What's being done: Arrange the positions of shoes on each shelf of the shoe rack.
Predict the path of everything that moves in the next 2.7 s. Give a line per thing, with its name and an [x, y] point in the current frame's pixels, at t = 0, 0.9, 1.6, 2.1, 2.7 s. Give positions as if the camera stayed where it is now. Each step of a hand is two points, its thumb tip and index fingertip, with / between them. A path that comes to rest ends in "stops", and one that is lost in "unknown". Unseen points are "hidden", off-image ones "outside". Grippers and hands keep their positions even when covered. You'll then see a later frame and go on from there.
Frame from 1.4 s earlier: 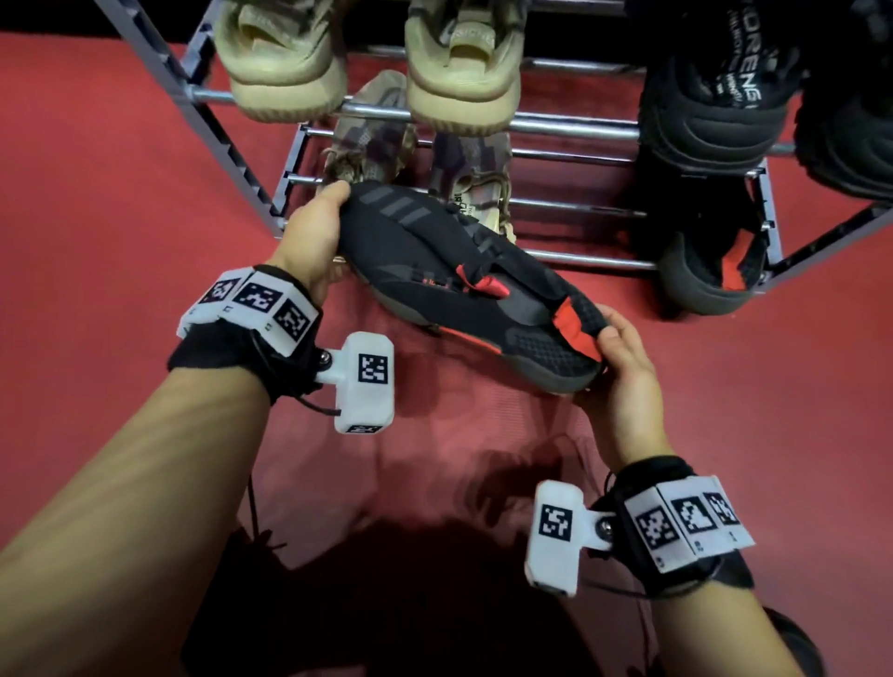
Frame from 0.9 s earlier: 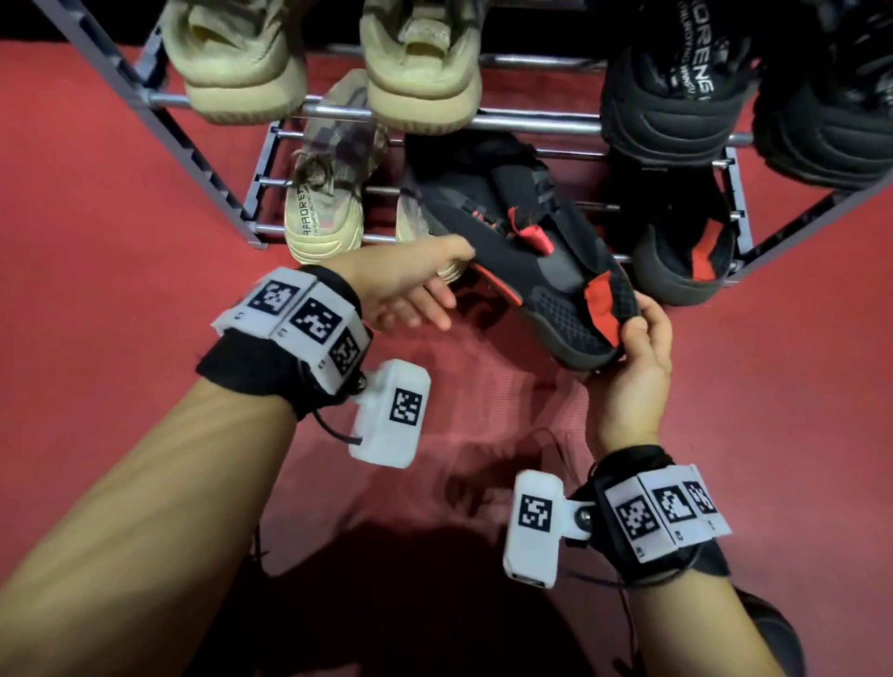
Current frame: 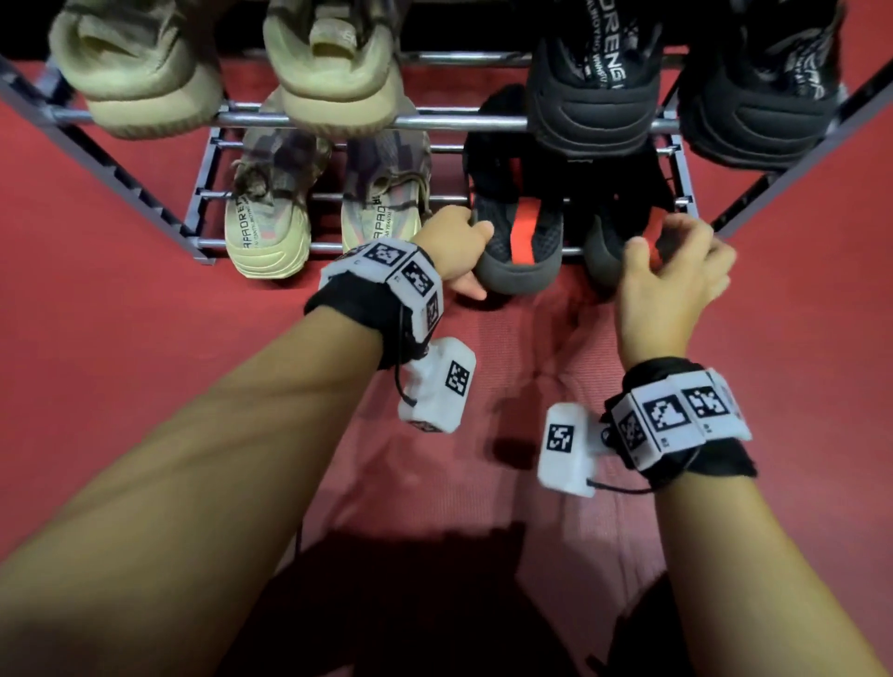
black sneaker with red heel tab: [513, 202] [501, 188] [510, 194] [538, 200] [538, 198]
black sneaker with red heel tab: [624, 209] [626, 201] [636, 204] [651, 203] [654, 201]
left hand: [487, 229]/[479, 245] [497, 245]/[477, 233] [500, 245]/[482, 228] [522, 244]/[503, 228] [517, 240]/[504, 242]
right hand: [636, 242]/[661, 222] [594, 257]/[682, 224] [604, 257]/[681, 231] [618, 252]/[692, 229] [626, 257]/[706, 226]

